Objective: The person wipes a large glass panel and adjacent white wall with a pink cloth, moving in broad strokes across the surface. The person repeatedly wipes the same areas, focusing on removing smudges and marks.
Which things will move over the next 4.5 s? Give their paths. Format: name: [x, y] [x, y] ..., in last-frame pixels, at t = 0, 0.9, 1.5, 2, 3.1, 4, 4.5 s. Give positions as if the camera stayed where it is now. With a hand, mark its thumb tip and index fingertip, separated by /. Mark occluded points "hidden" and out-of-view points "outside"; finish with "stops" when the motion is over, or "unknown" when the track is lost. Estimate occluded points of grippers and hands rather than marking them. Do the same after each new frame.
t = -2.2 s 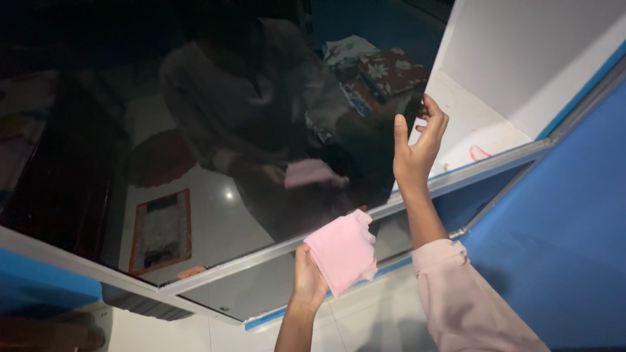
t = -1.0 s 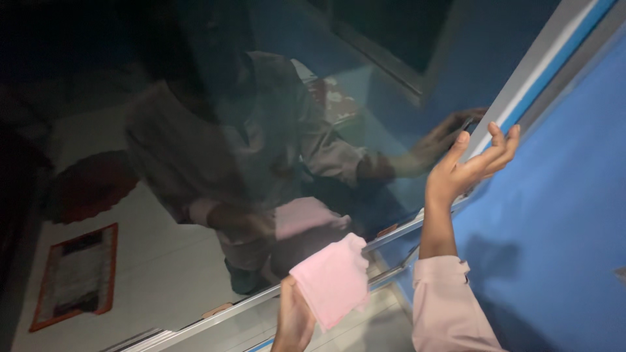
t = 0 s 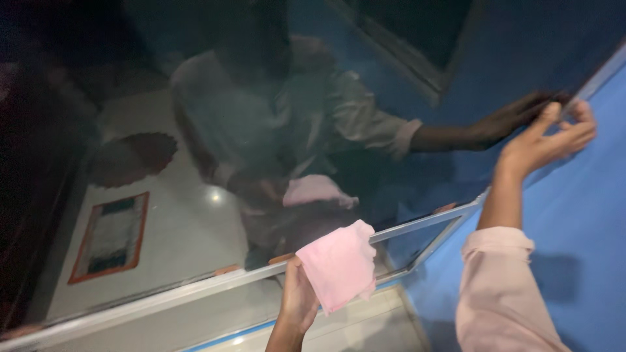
pink cloth: [337, 265] [271, 305] [277, 296] [240, 266] [232, 241] [187, 190] [134, 153]
dark glass sliding door: [421, 117] [292, 188] stops
left hand: [300, 255]/[325, 243] [246, 305]/[258, 282] [161, 319]/[180, 301] outside [188, 268]/[179, 246] [24, 243]/outside outside
right hand: [554, 109]/[575, 109] [302, 261]/[286, 245] [303, 274]/[295, 254] [221, 284]/[232, 248] [211, 234]/[185, 224] [169, 216]/[157, 179] [102, 185]/[100, 133]

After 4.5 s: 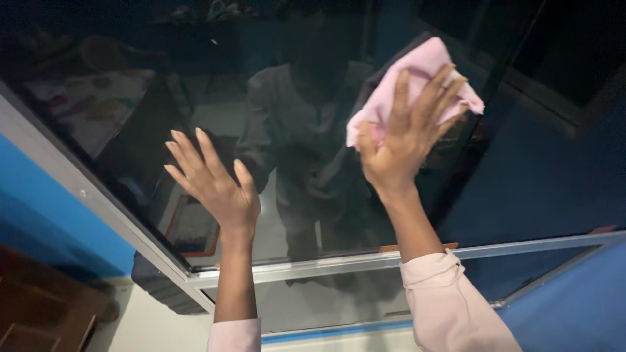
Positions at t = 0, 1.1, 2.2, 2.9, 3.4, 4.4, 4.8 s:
pink cloth: [416, 93] [449, 75] [460, 87] [368, 84] [411, 74] [429, 79] [439, 81]
left hand: [240, 162]/[201, 133] [253, 164]/[224, 136] [244, 149]/[194, 130] [251, 160]/[212, 136] [248, 163]/[215, 138] [250, 159]/[211, 136] [255, 161]/[218, 137]
right hand: [366, 118]/[403, 74] [399, 101]/[448, 54] [423, 119]/[460, 80] [336, 111]/[354, 71] [376, 82]/[419, 53] [386, 110]/[407, 60] [390, 115]/[422, 73]

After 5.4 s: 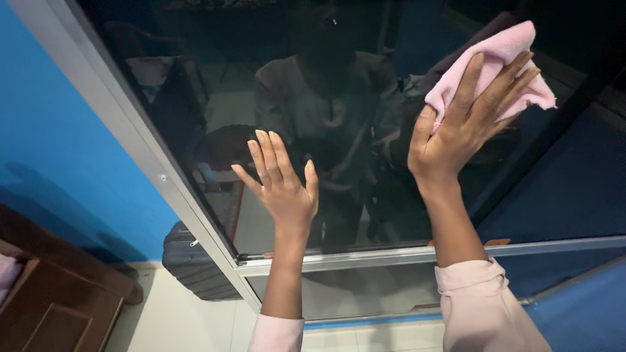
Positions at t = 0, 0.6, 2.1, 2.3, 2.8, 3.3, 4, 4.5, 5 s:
pink cloth: [491, 78] [356, 89] [526, 60] [551, 65] [481, 37] [412, 32] [559, 31] outside outside
left hand: [309, 161]/[275, 137] [299, 167]/[264, 141] [307, 156]/[272, 133] [310, 159]/[274, 136] [305, 166]/[271, 141] [292, 161]/[263, 126] [307, 137]/[273, 96] [330, 100]/[297, 53] [323, 91]/[295, 48]
right hand: [433, 103]/[479, 64] [315, 119]/[320, 77] [466, 98]/[496, 47] [481, 96]/[526, 51] [432, 88]/[450, 40] [366, 80]/[392, 27] [511, 66]/[572, 4] outside outside

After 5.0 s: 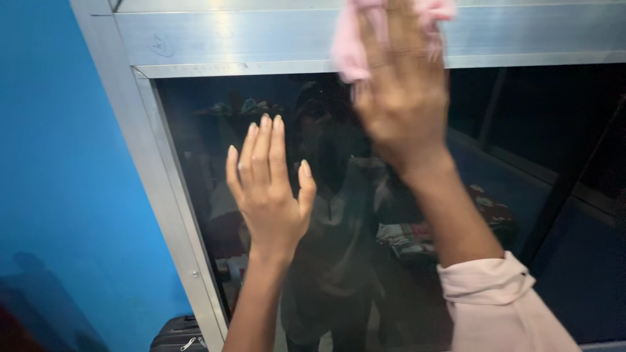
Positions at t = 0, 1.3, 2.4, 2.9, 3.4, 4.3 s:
pink cloth: [386, 29] [167, 47] [586, 107] [563, 138] [478, 129] [231, 201]
left hand: [303, 163]/[276, 123] [228, 212]/[178, 172] [328, 226]/[287, 190] [316, 249]/[280, 210] [267, 280]/[229, 241] [210, 339]/[186, 297]
right hand: [370, 77]/[369, 21] [179, 86]/[106, 38] [540, 136]/[593, 89] [517, 161]/[566, 124] [446, 137]/[487, 94] [211, 235]/[185, 199]

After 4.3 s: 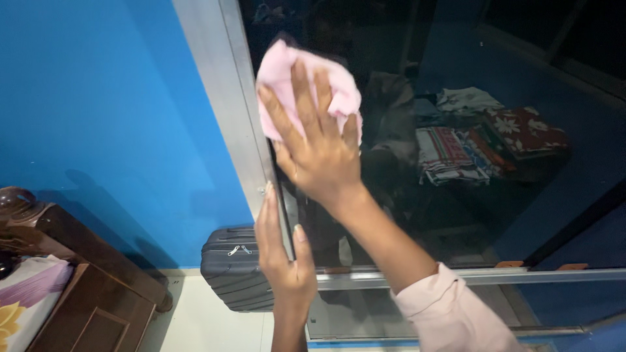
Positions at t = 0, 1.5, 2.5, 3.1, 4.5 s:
pink cloth: [308, 93] [469, 188] outside outside [444, 203]
dark glass sliding door: [425, 132] [412, 143] [587, 124] [618, 132] outside
left hand: [297, 226]/[272, 191] [331, 240]/[293, 213] [516, 238]/[505, 192] [541, 229]/[501, 186] [383, 230]/[384, 218]
right hand: [285, 132]/[263, 89] [427, 208]/[448, 179] outside outside [442, 216]/[436, 200]

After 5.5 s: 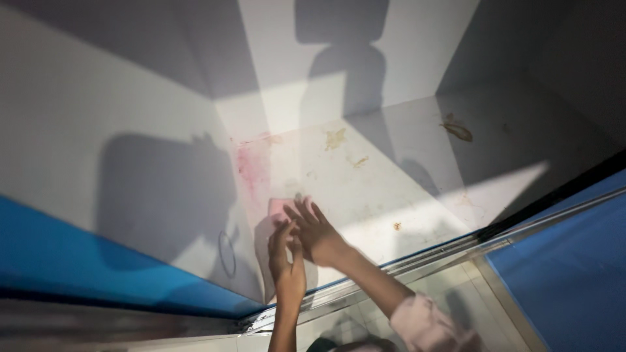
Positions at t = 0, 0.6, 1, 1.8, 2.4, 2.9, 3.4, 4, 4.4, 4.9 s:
pink cloth: [288, 213] [413, 156] [298, 196] [353, 177] [263, 182] [290, 147] [403, 120] [294, 203] [375, 168] [382, 191]
left hand: [297, 241]/[293, 223] [295, 235]/[292, 219] [302, 236]/[296, 221] [292, 246]/[286, 233] [289, 255]/[283, 240] [285, 255]/[280, 240] [287, 250]/[285, 235] [294, 257]/[292, 243] [298, 256]/[295, 242] [292, 252]/[291, 237]
right hand: [292, 243]/[281, 218] [393, 168]/[401, 147] [298, 223]/[287, 201] [347, 200]/[344, 176] [266, 203]/[257, 182] [287, 164]/[279, 147] [391, 132]/[395, 118] [298, 232]/[288, 211] [366, 188]/[366, 165] [373, 213]/[378, 190]

